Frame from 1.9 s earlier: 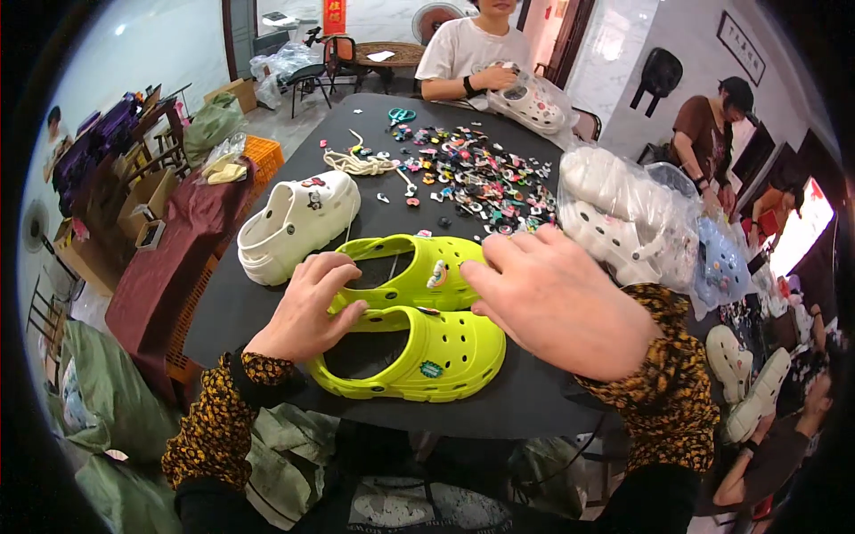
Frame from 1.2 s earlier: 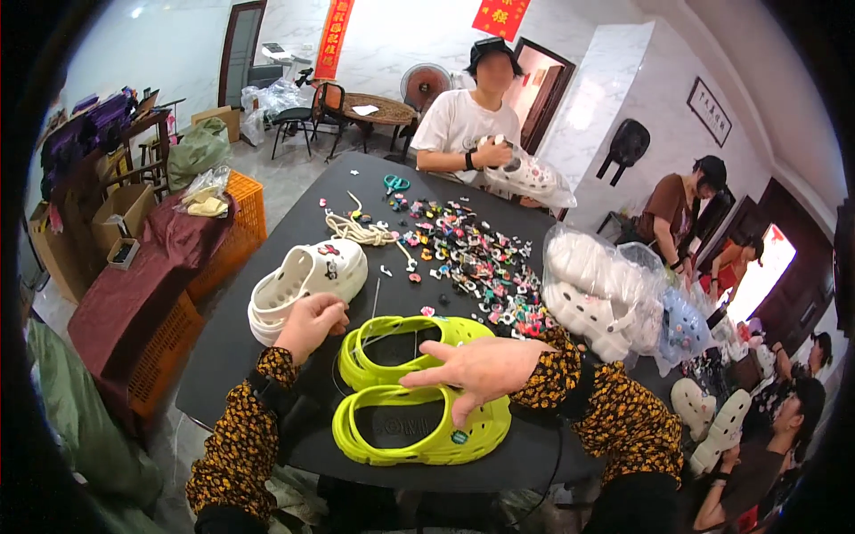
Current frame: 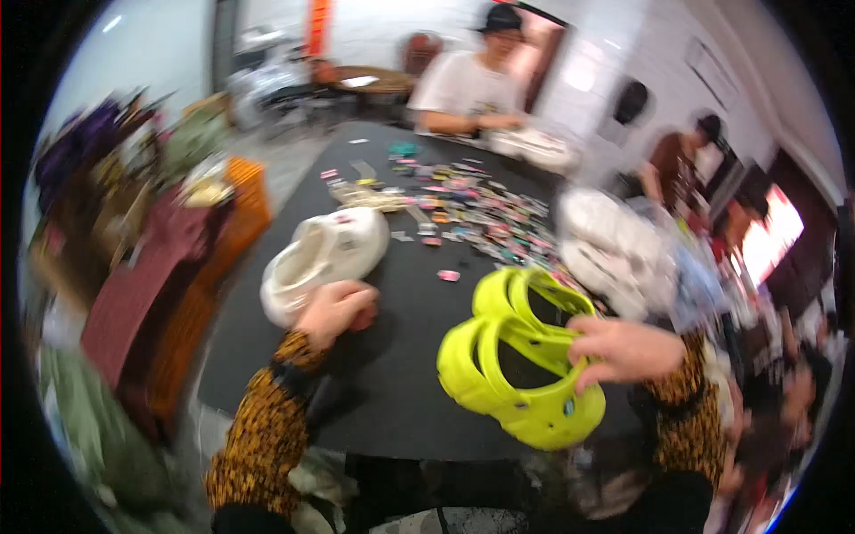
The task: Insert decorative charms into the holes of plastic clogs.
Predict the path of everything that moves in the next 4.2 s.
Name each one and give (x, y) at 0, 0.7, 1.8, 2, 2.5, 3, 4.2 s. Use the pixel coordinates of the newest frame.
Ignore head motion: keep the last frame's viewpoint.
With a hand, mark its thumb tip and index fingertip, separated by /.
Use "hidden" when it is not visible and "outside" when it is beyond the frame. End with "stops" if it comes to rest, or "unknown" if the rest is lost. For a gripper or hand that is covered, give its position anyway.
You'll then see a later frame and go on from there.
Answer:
pair of lime green clogs: (524, 358) (681, 331) (673, 335) stops
pair of white clogs with colorful charms: (612, 254) (612, 254) (612, 254) (611, 243) (629, 249) (527, 265) (536, 268)
clear plastic bag: (615, 254) (615, 254) (612, 242) (612, 238) (631, 245) (519, 262) (533, 271)
left hand: (366, 294)/(371, 301) (333, 295)/(338, 303) (328, 298)/(333, 306) (333, 299)/(337, 307) (335, 298)/(338, 306) (336, 299)/(342, 307) (351, 306)/(356, 315)
right hand: (577, 395)/(579, 362) (688, 323)/(695, 324) (635, 250)/(640, 249) (641, 240)/(639, 244) (635, 201)/(630, 198) (482, 324)/(477, 312) (543, 278)/(549, 252)

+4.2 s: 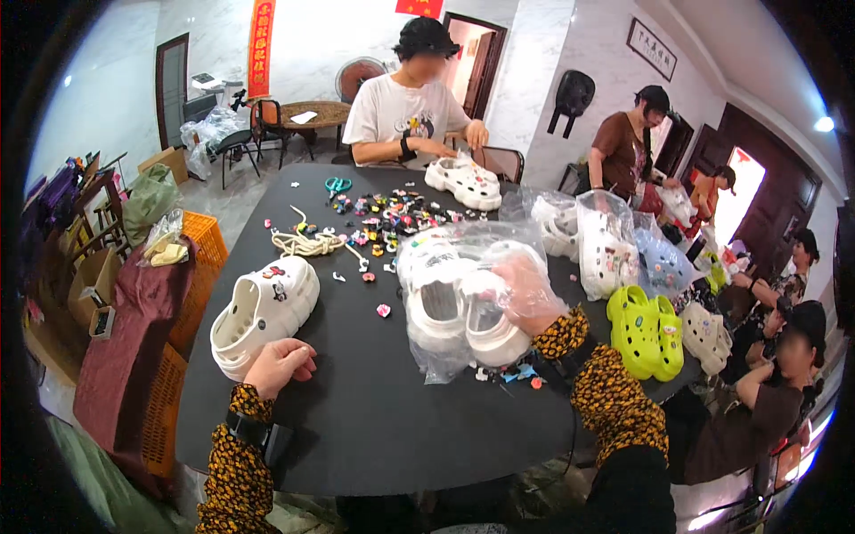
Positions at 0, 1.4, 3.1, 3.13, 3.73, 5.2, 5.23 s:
pair of white clogs with colorful charms: (468, 294) (463, 287) (450, 335) (445, 344) (440, 412) (596, 334) (600, 331)
clear plastic bag: (468, 296) (467, 299) (461, 341) (456, 345) (414, 402) (389, 417) (388, 417)
left hand: (304, 349)/(312, 357) (306, 348)/(312, 356) (304, 314)/(311, 316) (308, 307)/(313, 307) (295, 343)/(299, 351) (264, 359)/(258, 355) (263, 354)/(257, 351)
right hand: (488, 299)/(489, 272) (468, 342)/(471, 296) (516, 377)/(504, 369) (518, 384)/(506, 379) (523, 415)/(515, 412) (660, 341)/(657, 323) (663, 336)/(657, 318)

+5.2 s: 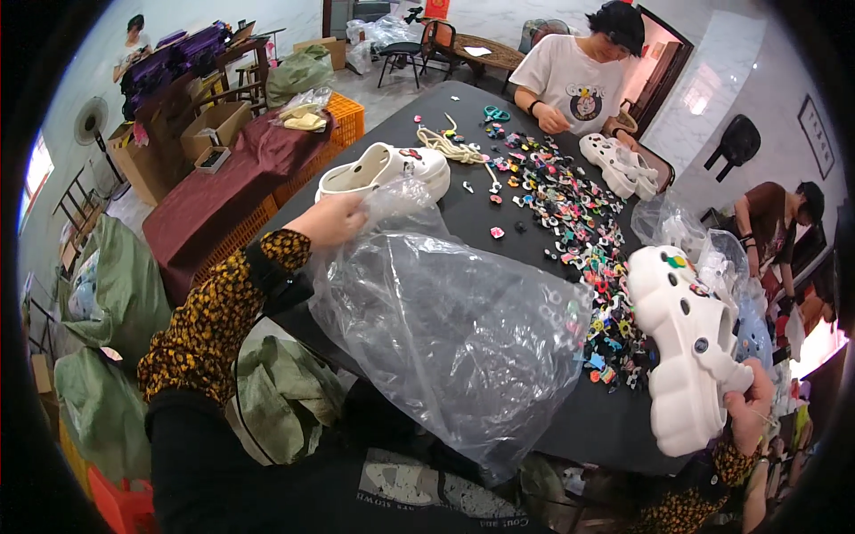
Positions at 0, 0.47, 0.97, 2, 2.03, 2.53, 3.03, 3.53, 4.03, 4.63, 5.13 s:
pair of white clogs with colorful charms: (685, 347) (651, 356) (485, 340) (610, 307) (613, 312) (627, 354) (610, 324) (542, 239) (480, 282) (487, 289) (487, 289)
clear plastic bag: (448, 334) (446, 315) (465, 307) (465, 307) (465, 307) (474, 301) (460, 233) (479, 183) stops
single white clog with dark charms: (383, 178) (383, 178) (379, 163) (435, 230) (438, 230) (434, 236) (409, 182) (398, 166) stops
left hand: (364, 220)/(359, 217) (401, 179)/(395, 164) (350, 168)/(336, 162) (406, 242)/(393, 234) (409, 236)/(398, 228) (420, 229)/(425, 217) (378, 163)/(389, 158) (389, 155)/(394, 143) (419, 264)/(418, 239) (427, 260)/(431, 219) (455, 299)/(465, 269)
right hand: (726, 399)/(730, 380) (690, 438)/(719, 416) (527, 400)/(546, 377) (645, 349)/(671, 336) (649, 355)/(674, 342) (655, 400)/(679, 390) (626, 388)/(652, 377) (529, 312)/(557, 295) (453, 356)/(474, 302) (495, 319)/(493, 280) (499, 359)/(493, 311)

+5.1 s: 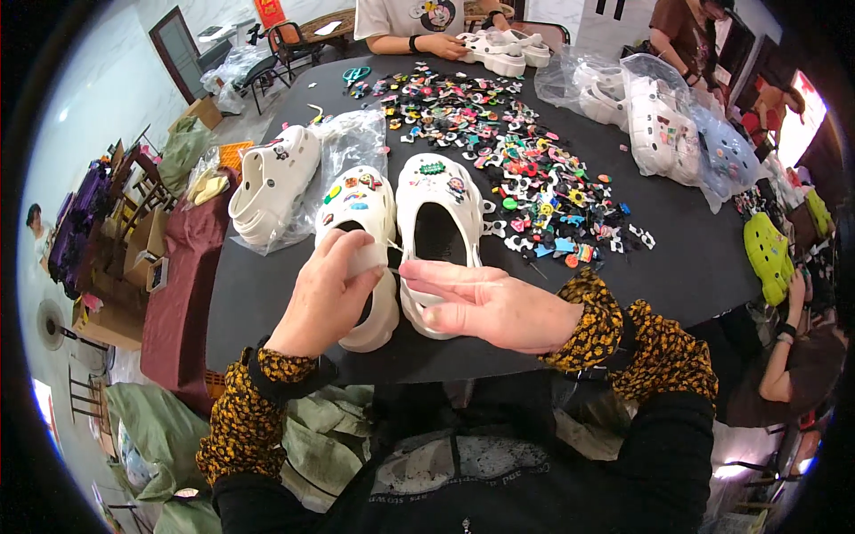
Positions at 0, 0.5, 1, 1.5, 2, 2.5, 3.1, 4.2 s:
purple cartoon character charm: (457, 188) (457, 188) (457, 188) (457, 188) (459, 193) (445, 191) (415, 268) (422, 272)
left hand: (373, 270)/(366, 238) (374, 287)/(370, 257) (378, 263)/(367, 283) (427, 244)/(380, 261) (421, 238)/(386, 255) (372, 227)/(363, 229) (346, 223)/(356, 206) (388, 244)/(371, 260)
right hand: (428, 310)/(411, 261) (449, 381)/(411, 308) unknown

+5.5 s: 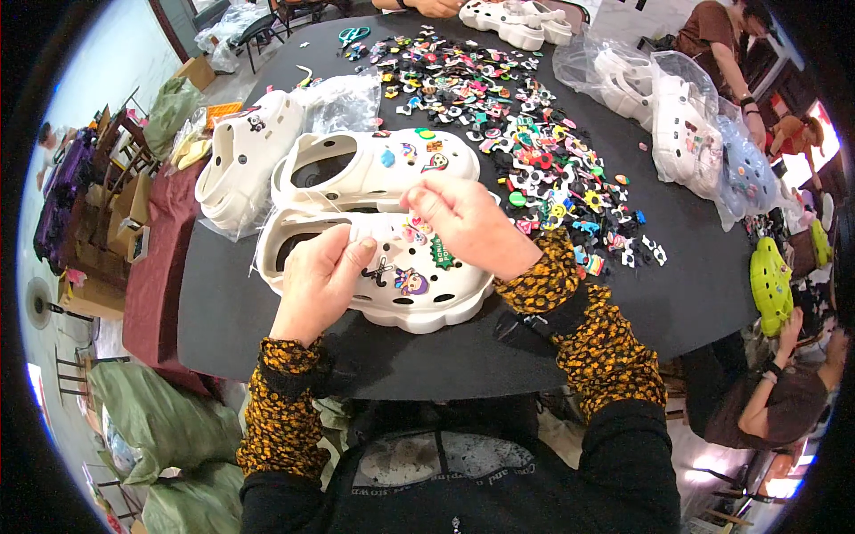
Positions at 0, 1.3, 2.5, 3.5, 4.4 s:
pair of white clogs with colorful charms: (378, 230) (372, 225) (382, 216) (387, 211) (390, 205)
left hand: (371, 240)/(355, 256) (366, 229)/(357, 245) (360, 229)/(350, 246) (355, 229)/(344, 251) (352, 227)/(343, 248)
right hand: (416, 197)/(414, 206) (412, 281)/(403, 252) (399, 274)/(397, 258) (395, 287)/(399, 274) (389, 285)/(392, 270)

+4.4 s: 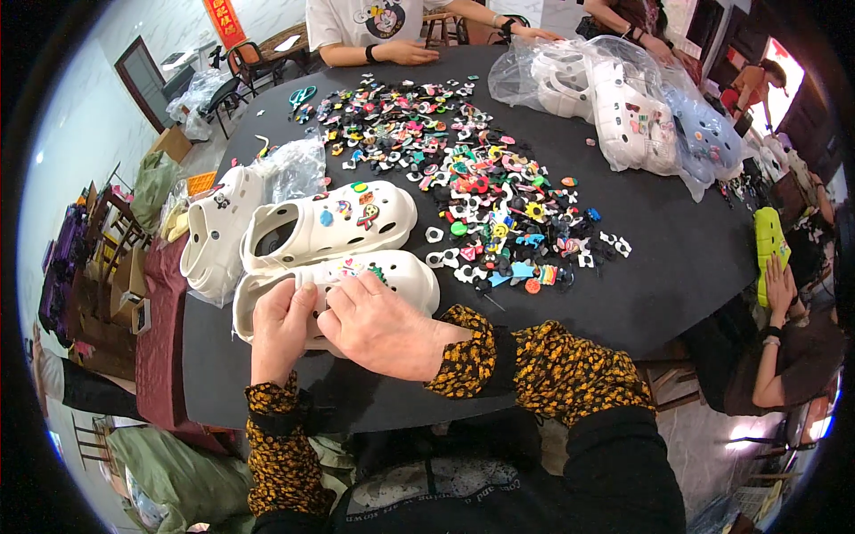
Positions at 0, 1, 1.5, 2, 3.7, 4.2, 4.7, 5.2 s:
pair of white clogs with colorful charms: (334, 260) (332, 263) (331, 268) (316, 284) (325, 270) (324, 273) (327, 274) (331, 278)
purple cartoon character charm: hidden hidden hidden (330, 285) hidden hidden hidden (352, 280)
left hand: (306, 285)/(304, 303) (306, 283)/(303, 305) (308, 287)/(313, 292) (313, 306)/(318, 296) (300, 317)/(302, 335) (300, 311)/(314, 316) (295, 308)/(309, 315) (305, 288)/(296, 311)
right hand: (343, 330)/(343, 317) (343, 342)/(346, 332) (346, 333)/(343, 319) (335, 273)/(318, 267) (318, 320)/(314, 303) (312, 317)/(309, 306) (316, 314)/(311, 306) (361, 199)/(349, 195)

